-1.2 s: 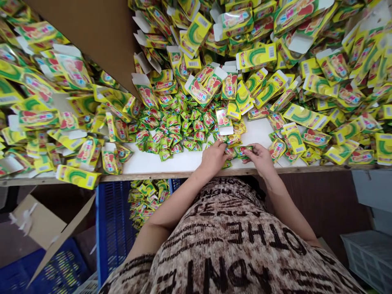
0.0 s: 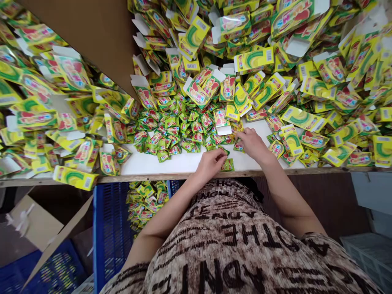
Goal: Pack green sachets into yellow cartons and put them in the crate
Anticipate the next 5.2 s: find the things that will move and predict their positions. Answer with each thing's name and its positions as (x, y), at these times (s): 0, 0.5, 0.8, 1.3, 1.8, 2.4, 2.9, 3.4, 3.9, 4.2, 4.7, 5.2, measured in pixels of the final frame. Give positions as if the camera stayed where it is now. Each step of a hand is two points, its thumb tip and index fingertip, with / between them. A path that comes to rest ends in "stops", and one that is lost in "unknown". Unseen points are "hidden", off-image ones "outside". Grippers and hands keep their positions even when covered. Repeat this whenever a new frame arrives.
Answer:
yellow carton: (222, 121) (224, 127) (230, 131) (223, 145) (212, 160) (210, 163) (212, 162) (212, 162) (172, 171) hidden hidden hidden
bunch of green and yellow sachets: (239, 140) (238, 165) (252, 164) (231, 136) (214, 151) hidden hidden hidden hidden hidden hidden hidden
bunch of green and yellow sachets: hidden hidden hidden hidden hidden hidden hidden hidden (237, 131) (244, 130) (225, 146) (210, 155)
left hand: (226, 156)/(227, 157) (217, 126)/(234, 119) (223, 129)/(238, 124) (227, 152)/(224, 142) (220, 161)/(217, 159) (206, 158)/(215, 151) (209, 153)/(210, 147) (213, 158)/(213, 154) (171, 161)/(172, 157) (121, 189)/(120, 188) (210, 155)/(207, 153) (206, 155)/(203, 149)
right hand: (238, 142)/(235, 138) (239, 168)/(235, 167) (251, 163)/(251, 164) (232, 139)/(229, 134) (218, 150)/(216, 150) (216, 157)/(215, 153) (213, 154)/(212, 150) (214, 157)/(213, 154) (234, 134)/(242, 134) (239, 132)/(245, 132) (220, 150)/(224, 148) (214, 158)/(213, 157)

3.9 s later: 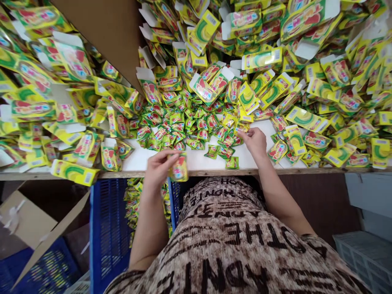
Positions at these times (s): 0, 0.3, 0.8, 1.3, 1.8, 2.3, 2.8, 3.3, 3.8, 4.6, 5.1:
yellow carton: (233, 90) (233, 90) (233, 90) (233, 90) (233, 90) (233, 90) (233, 90) (233, 90) (233, 94) (222, 147) (219, 155)
bunch of green and yellow sachets: (243, 130) (251, 129) (232, 144) (216, 153) (219, 156) (221, 155) (224, 149) (254, 155) (251, 158) (234, 140) (223, 145)
left hand: (179, 158)/(180, 153) (126, 184)/(125, 183) (216, 153)/(213, 150) (213, 152)/(209, 146) (218, 151)/(214, 148) (219, 149)/(221, 151) (227, 155)/(221, 151) (237, 123)/(244, 118) (248, 111)/(239, 106) (227, 152)/(222, 145) (227, 154)/(223, 151)
right hand: (240, 132)/(247, 133) (246, 131)/(252, 131) (227, 148)/(230, 146) (220, 155)/(219, 155) (220, 162)/(224, 162) (225, 151)/(226, 154) (223, 155)/(226, 152) (256, 159)/(251, 157) (248, 158)/(247, 156) (229, 140)/(228, 137) (225, 146)/(221, 147)

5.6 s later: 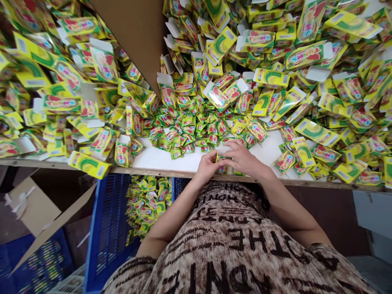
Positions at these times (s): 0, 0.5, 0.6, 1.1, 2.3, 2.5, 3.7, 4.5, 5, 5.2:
bunch of green and yellow sachets: hidden hidden hidden hidden hidden hidden (238, 126) (238, 168) stops
left hand: (229, 161)/(226, 157) (219, 156)/(225, 154) (221, 161)/(225, 151) (220, 154)/(219, 150) (224, 156)/(222, 152) (224, 155)/(222, 153) (228, 163)/(232, 156) (166, 200)/(161, 197) (211, 138)/(209, 134) (219, 96)/(205, 91)
right hand: (222, 160)/(221, 160) (231, 157)/(228, 155) (230, 160)/(226, 157) (227, 154)/(223, 150) (229, 155)/(227, 153) (228, 155)/(227, 153) (234, 125)/(237, 124) (239, 169)/(236, 166) (235, 169)/(237, 167) (236, 171)/(237, 170)

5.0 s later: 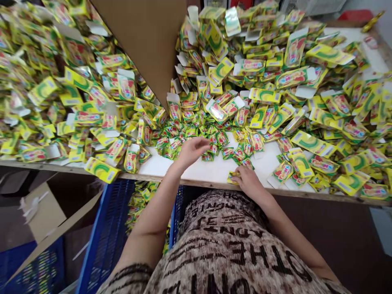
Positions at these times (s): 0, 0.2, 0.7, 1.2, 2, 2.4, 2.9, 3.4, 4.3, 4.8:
yellow carton: (217, 111) (216, 111) (212, 114) (229, 170) (224, 172) (224, 174) (225, 172) (227, 172) (228, 176) (174, 205)
bunch of green and yellow sachets: (233, 178) (234, 179) (246, 166) (232, 160) (225, 160) hidden hidden hidden hidden hidden
left hand: (210, 147)/(209, 144) (218, 111)/(207, 107) (217, 120)/(211, 118) (228, 169)/(228, 165) (227, 169)/(226, 167) (230, 173)/(229, 170) (225, 166)/(226, 161) (227, 167)/(227, 164) (226, 177)/(231, 169) (183, 197)/(187, 194)
right hand: (234, 178)/(236, 176) (234, 179)/(236, 179) (245, 165)/(243, 160) (240, 160)/(232, 160) (227, 162)/(222, 158) (226, 168)/(224, 172) (229, 165)/(226, 161) (229, 167)/(229, 164) (233, 175)/(231, 173) (246, 152)/(246, 147)

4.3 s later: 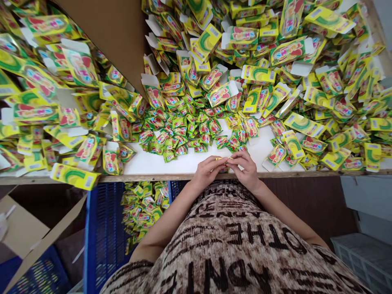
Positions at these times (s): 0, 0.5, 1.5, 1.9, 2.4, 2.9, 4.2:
yellow carton: (225, 167) (172, 203) hidden hidden hidden hidden hidden
yellow carton: (222, 94) (222, 94) (222, 94) (222, 94) (222, 94) (232, 109) (226, 162)
bunch of green and yellow sachets: hidden hidden (247, 121) (251, 138) (250, 144) (269, 136) hidden
left hand: (223, 168)/(228, 159) (180, 193)/(183, 189) (231, 139)/(232, 129) (225, 142)/(222, 137) (226, 128)/(229, 123) (233, 120)/(228, 108) (225, 159)/(229, 156)
right hand: (230, 166)/(228, 164) (241, 139)/(240, 134) (244, 122)/(248, 118) (251, 144)/(245, 137) (250, 147)/(247, 144) (262, 139)/(263, 136) (235, 153)/(232, 150)

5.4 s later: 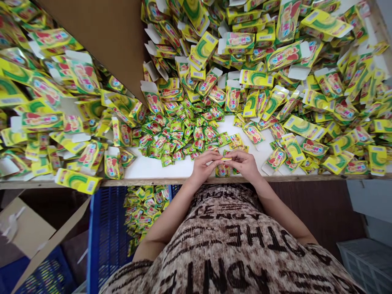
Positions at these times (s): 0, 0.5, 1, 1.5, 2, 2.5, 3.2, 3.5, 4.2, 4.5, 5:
yellow carton: (223, 168) (224, 170) (156, 211) hidden hidden hidden hidden hidden hidden hidden hidden
yellow carton: (252, 133) (252, 133) (252, 133) (252, 133) (254, 133) (254, 148) (215, 168) (205, 172) (205, 173) (204, 169) (202, 170)
bunch of green and yellow sachets: hidden hidden (248, 146) (239, 167) (247, 168) (264, 142) (219, 157) hidden hidden hidden hidden
left hand: (224, 163)/(223, 160) (225, 168)/(227, 161) (156, 205)/(156, 195) (204, 180)/(209, 173) (250, 134)/(260, 132) (247, 157)/(246, 147) (222, 168)/(218, 162) (215, 169)/(213, 163) (209, 167)/(212, 160) (206, 160)/(206, 153) (207, 159)/(208, 158)
right hand: (225, 162)/(226, 158) (230, 164)/(226, 163) (243, 148)/(249, 145) (239, 170)/(237, 163) (248, 171)/(247, 167) (264, 143)/(265, 140) (221, 157)/(219, 160) (210, 170)/(211, 172) (213, 166)/(212, 164) (212, 157)/(208, 155) (211, 160)/(211, 158)

